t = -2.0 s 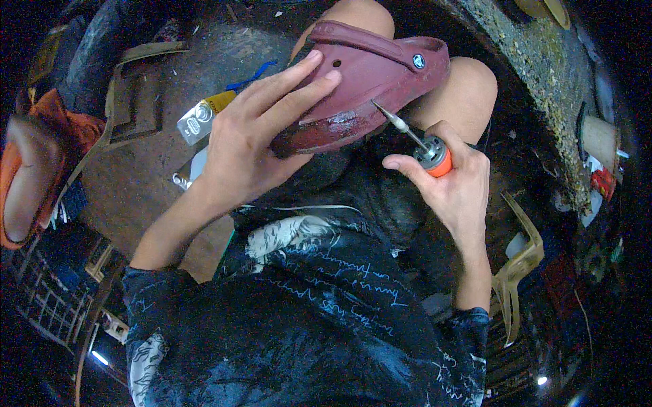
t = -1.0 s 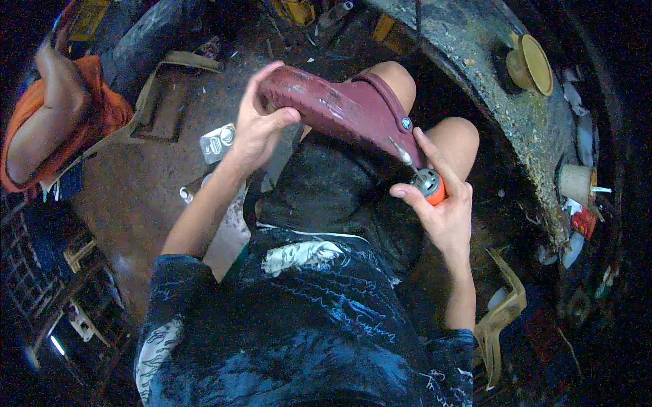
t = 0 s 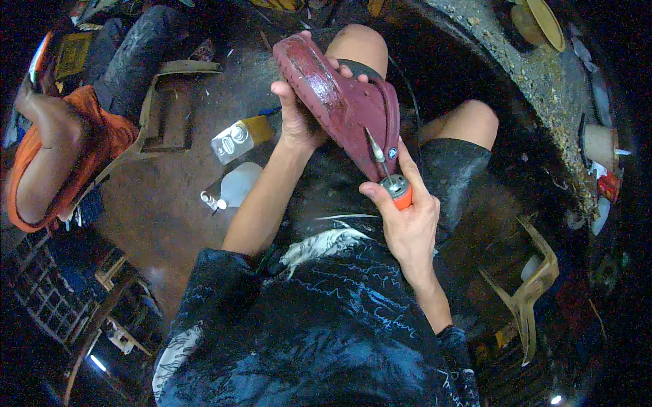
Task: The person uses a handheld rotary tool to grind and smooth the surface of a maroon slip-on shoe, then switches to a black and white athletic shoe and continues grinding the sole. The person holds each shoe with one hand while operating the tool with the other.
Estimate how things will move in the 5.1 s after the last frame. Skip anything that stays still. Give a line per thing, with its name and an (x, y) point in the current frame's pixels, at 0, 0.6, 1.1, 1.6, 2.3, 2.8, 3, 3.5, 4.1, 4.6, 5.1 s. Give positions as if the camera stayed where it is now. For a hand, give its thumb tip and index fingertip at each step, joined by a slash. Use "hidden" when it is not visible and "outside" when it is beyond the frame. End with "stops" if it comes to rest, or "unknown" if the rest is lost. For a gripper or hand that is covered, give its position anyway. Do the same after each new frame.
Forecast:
left hand: (256, 94)/(307, 38) (272, 97)/(332, 51) (279, 99)/(333, 52) (270, 101)/(311, 42) (272, 111)/(327, 60) (280, 113)/(326, 60) (277, 112)/(327, 60) (274, 112)/(327, 58) (268, 109)/(315, 48) (272, 108)/(322, 52) (282, 118)/(316, 46)
right hand: (357, 188)/(398, 140) (356, 190)/(399, 145) (352, 189)/(402, 144) (348, 198)/(401, 144) (351, 185)/(407, 128) (349, 190)/(403, 129) (345, 193)/(401, 128) (352, 196)/(410, 131) (349, 201)/(407, 134) (346, 206)/(406, 134) (345, 206)/(404, 133)

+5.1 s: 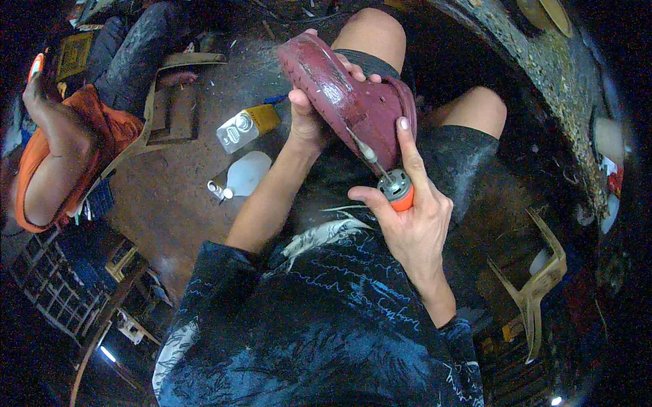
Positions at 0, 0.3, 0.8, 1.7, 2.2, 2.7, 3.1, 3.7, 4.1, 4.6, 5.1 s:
maroon slip-on clog: (348, 99) (348, 97) (348, 98) (348, 98) (350, 101) (351, 103) (351, 104) (368, 87) (385, 94) stops
orange rotary tool: (396, 189) (398, 187) (400, 183) (405, 180) (405, 182) (406, 183) (401, 188) (403, 188) (410, 175) (408, 168) (408, 168)
left hand: (279, 108)/(313, 33) (285, 105)/(312, 33) (288, 106)/(308, 30) (295, 112)/(308, 30) (294, 123)/(309, 36) (301, 126)/(308, 38) (300, 126)/(310, 38) outside/(348, 19) (350, 11)/(386, 45) (343, 8)/(367, 34) (349, 10)/(370, 35)
right hand: (347, 196)/(407, 120) (346, 194)/(402, 119) (348, 186)/(401, 116) (359, 178)/(406, 117) (362, 180)/(401, 117) (356, 185)/(405, 116) (349, 195)/(399, 118) (360, 188)/(400, 126) (375, 165)/(406, 125) (375, 157)/(406, 123) (377, 156)/(409, 116)

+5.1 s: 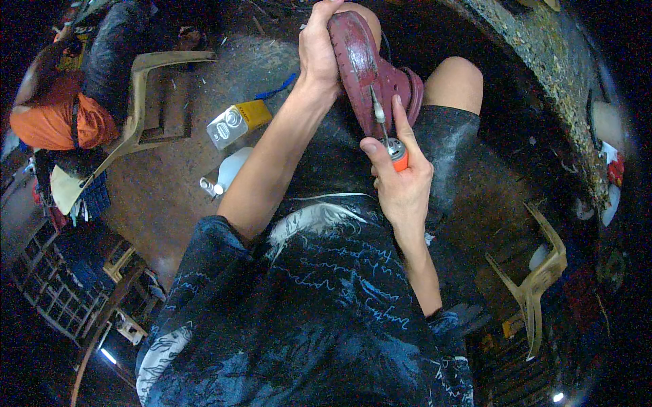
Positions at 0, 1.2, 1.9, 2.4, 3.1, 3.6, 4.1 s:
orange rotary tool: (395, 154) (391, 156) (394, 155) (393, 156) (397, 157) (401, 167) (400, 165)
left hand: outside/(352, 21) outside/(354, 23) outside/(362, 15) outside/(361, 20) outside/(360, 20) (317, 2)/(349, 27) (316, 3)/(350, 28)
right hand: (362, 141)/(394, 100) (353, 147)/(395, 101) (356, 149)/(398, 102) (352, 150)/(398, 100) (355, 148)/(400, 103) (363, 156)/(395, 117) (360, 154)/(394, 117)

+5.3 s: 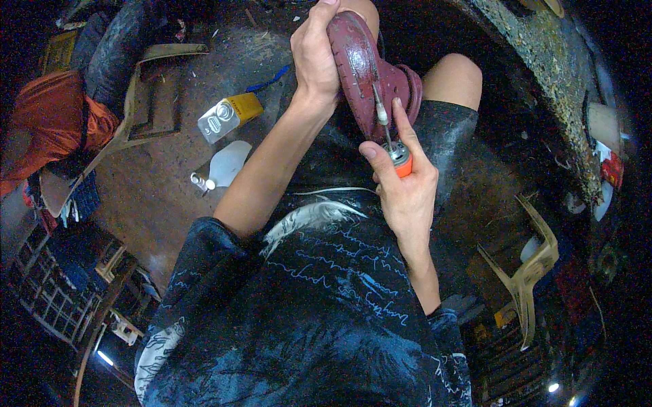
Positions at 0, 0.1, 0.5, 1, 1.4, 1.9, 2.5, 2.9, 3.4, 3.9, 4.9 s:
left hand: outside/(355, 24) outside/(355, 24) outside/(352, 22) outside/(353, 21) outside/(350, 15) outside/(366, 24) (334, 0)/(371, 27) outside/(369, 27) outside/(370, 28) outside/(373, 29) (324, 12)/(365, 32)

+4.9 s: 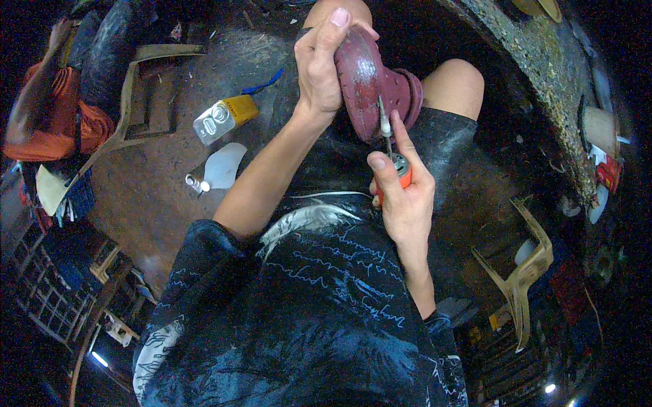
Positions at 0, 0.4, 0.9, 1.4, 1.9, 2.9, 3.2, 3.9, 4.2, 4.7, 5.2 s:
maroon slip-on clog: (372, 85) (373, 87) (375, 88) (377, 89) (379, 90) (381, 89) (379, 82) (375, 76) (384, 82) stops
orange rotary tool: (399, 171) (401, 168) (398, 171) (397, 172) (395, 172) (406, 176) (415, 171) (413, 172) (401, 172) stops
left hand: (323, 16)/(364, 36) (339, 18)/(372, 41) (350, 20)/(375, 42) (352, 20)/(377, 44) (355, 19)/(377, 43) (354, 21)/(381, 44) (352, 7)/(386, 33) outside/(363, 12) outside/(380, 27) outside/(383, 34) outside/(389, 43)
right hand: (363, 155)/(389, 122) (362, 154)/(389, 123) (357, 160)/(389, 126) (355, 162)/(389, 124) (360, 160)/(391, 120) (366, 168)/(395, 125) (377, 158)/(400, 122) (379, 154)/(401, 113) (371, 158)/(390, 120) (367, 155)/(390, 118) (366, 154)/(389, 121)

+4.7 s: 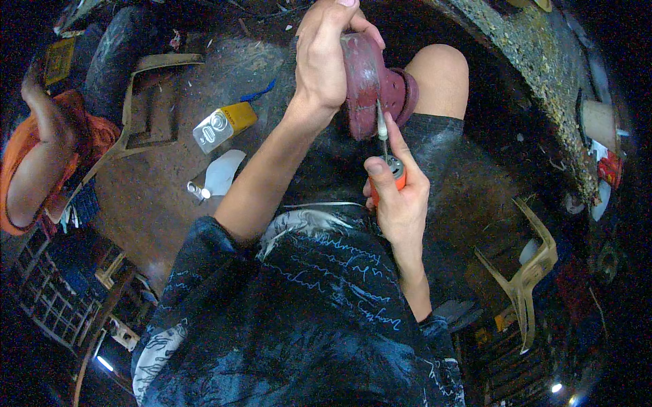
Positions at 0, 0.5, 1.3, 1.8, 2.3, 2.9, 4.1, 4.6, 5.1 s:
maroon slip-on clog: (373, 86) (376, 89) (380, 90) (383, 90) (383, 91) (380, 90) (380, 96) (381, 100) (385, 101)
orange rotary tool: (393, 174) (395, 173) (395, 173) (392, 174) (390, 175) (389, 176) (407, 182) stops
left hand: outside/(368, 38) (341, 3)/(376, 47) (343, 4)/(379, 51) (345, 5)/(383, 52) (338, 4)/(381, 49) outside/(379, 47) (346, 16)/(387, 64) (355, 20)/(385, 66) (358, 19)/(387, 68)
right hand: (359, 160)/(383, 122) (358, 159)/(382, 125) (359, 159)/(385, 122) (356, 160)/(385, 123) (354, 163)/(386, 124) (355, 168)/(388, 122) (372, 166)/(392, 130) (366, 166)/(387, 134) (362, 168)/(388, 135)

